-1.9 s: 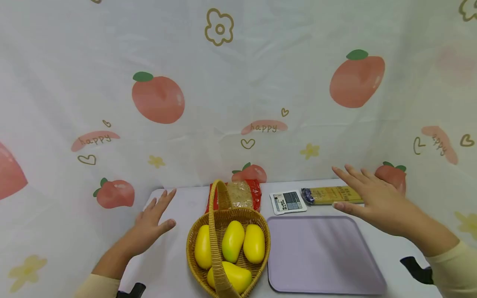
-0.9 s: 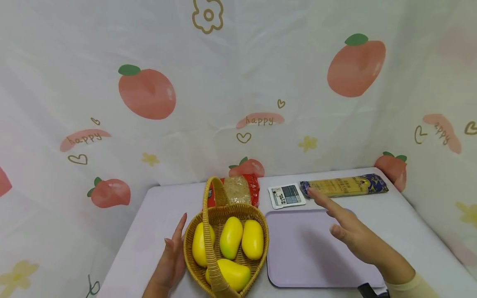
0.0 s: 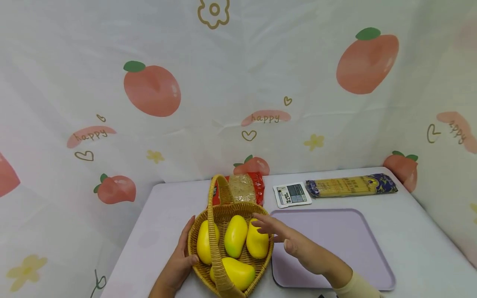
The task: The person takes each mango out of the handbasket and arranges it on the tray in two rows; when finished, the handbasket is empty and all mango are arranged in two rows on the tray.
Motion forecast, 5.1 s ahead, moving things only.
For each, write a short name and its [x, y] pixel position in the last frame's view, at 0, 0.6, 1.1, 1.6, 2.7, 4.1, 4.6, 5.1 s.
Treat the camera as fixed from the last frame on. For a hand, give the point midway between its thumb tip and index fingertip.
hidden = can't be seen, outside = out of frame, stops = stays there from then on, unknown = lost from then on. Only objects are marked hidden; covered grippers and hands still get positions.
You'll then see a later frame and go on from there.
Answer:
yellow mango: [234, 273] [234, 273] [229, 273] [229, 273] [229, 258] [273, 229] [291, 213] [300, 210]
right hand: [264, 225] [226, 251] [221, 279] [222, 280] [224, 260] [270, 230] [287, 214] [298, 210]

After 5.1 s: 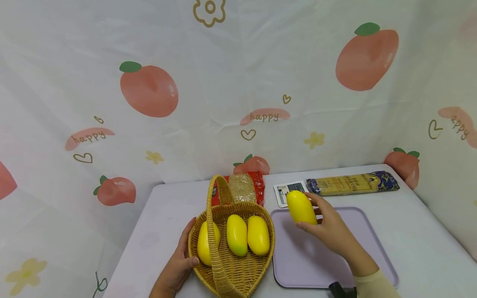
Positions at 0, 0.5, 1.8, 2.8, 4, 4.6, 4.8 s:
yellow mango: [301, 209] [307, 218] [305, 222] stops
right hand: [299, 209] [306, 220] [304, 218] [312, 202] [312, 206] [283, 216] [272, 220]

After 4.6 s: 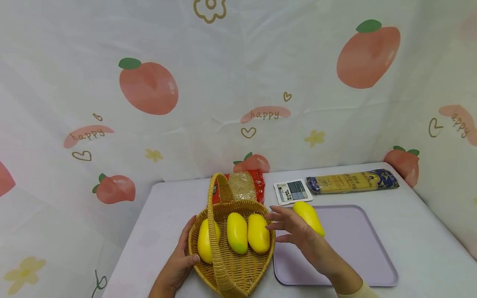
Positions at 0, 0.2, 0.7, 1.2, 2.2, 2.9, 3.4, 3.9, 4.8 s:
yellow mango: [259, 233] [259, 233] [259, 233] [254, 230] [246, 232] [241, 228] [242, 223] [246, 223] [268, 235]
right hand: [284, 214] [273, 219] [257, 215] [237, 226] [238, 226] [234, 224] [235, 219] [239, 220] [261, 234]

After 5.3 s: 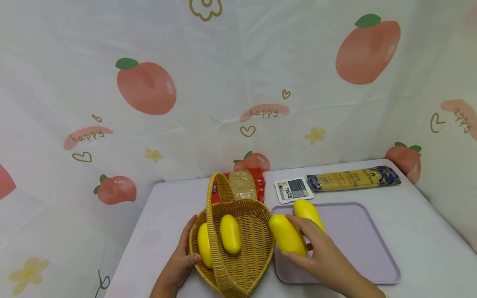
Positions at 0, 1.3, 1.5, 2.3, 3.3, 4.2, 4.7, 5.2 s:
yellow mango: [288, 237] [341, 210] [342, 212] [340, 214] stops
right hand: [281, 235] [339, 209] [341, 211] [341, 213] [346, 211] [343, 199] [319, 204] [282, 214]

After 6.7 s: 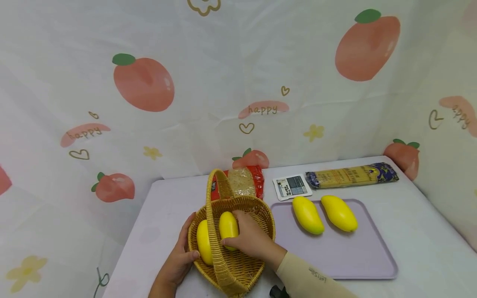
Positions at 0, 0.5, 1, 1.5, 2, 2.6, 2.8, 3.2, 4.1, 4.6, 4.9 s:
yellow mango: [229, 229] [228, 226] [228, 226] [228, 227] [232, 223] [251, 227] [259, 229] [271, 232] [285, 250] [293, 250] [300, 251]
right hand: [224, 229] [225, 228] [228, 229] [228, 230] [230, 224] [248, 227] [256, 229] [266, 233] [285, 250] [288, 248] [296, 248]

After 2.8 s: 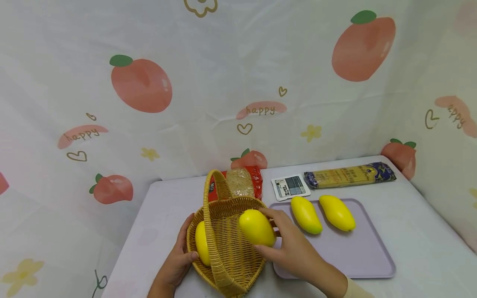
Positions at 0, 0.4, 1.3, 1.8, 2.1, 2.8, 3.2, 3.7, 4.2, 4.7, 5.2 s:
yellow mango: [257, 229] [269, 232] [283, 250] [291, 250] [298, 251] [305, 252] stops
right hand: [254, 229] [265, 233] [283, 250] [287, 248] [294, 248] [302, 250] [305, 250] [306, 249] [306, 248] [308, 249] [306, 235]

